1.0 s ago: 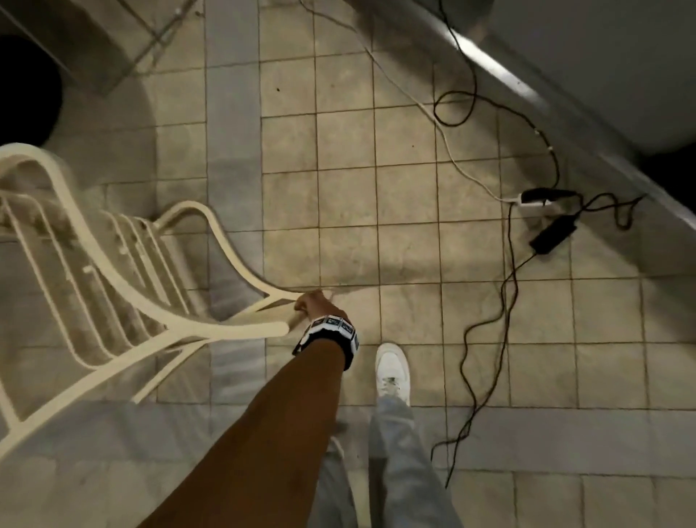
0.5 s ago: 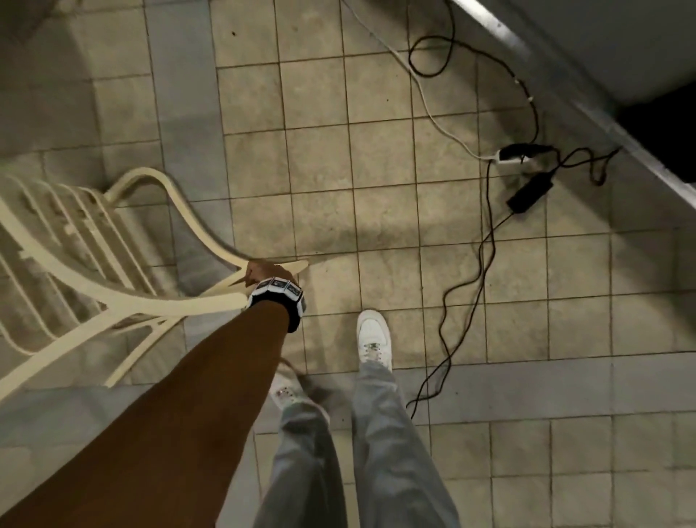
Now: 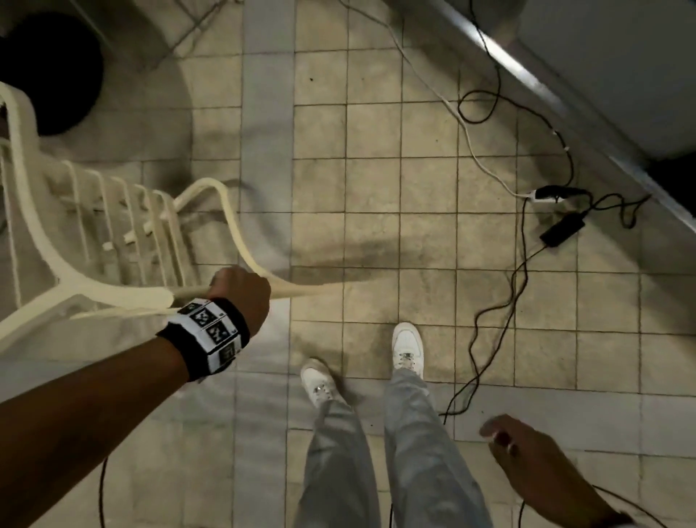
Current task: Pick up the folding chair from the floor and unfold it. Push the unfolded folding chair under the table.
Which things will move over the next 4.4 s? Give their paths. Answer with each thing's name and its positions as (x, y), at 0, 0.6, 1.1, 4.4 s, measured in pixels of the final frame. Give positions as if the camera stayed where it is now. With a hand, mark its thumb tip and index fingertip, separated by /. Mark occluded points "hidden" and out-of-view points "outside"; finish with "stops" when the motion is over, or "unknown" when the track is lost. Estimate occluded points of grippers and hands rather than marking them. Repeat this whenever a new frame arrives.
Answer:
cream slatted folding chair: (120, 234) (10, 262) outside hidden
left hand: (260, 295)/(259, 289) (165, 316)/(169, 303) outside unknown
right hand: (491, 451)/(480, 447) (254, 297)/(257, 287) (214, 267)/(203, 251) unknown

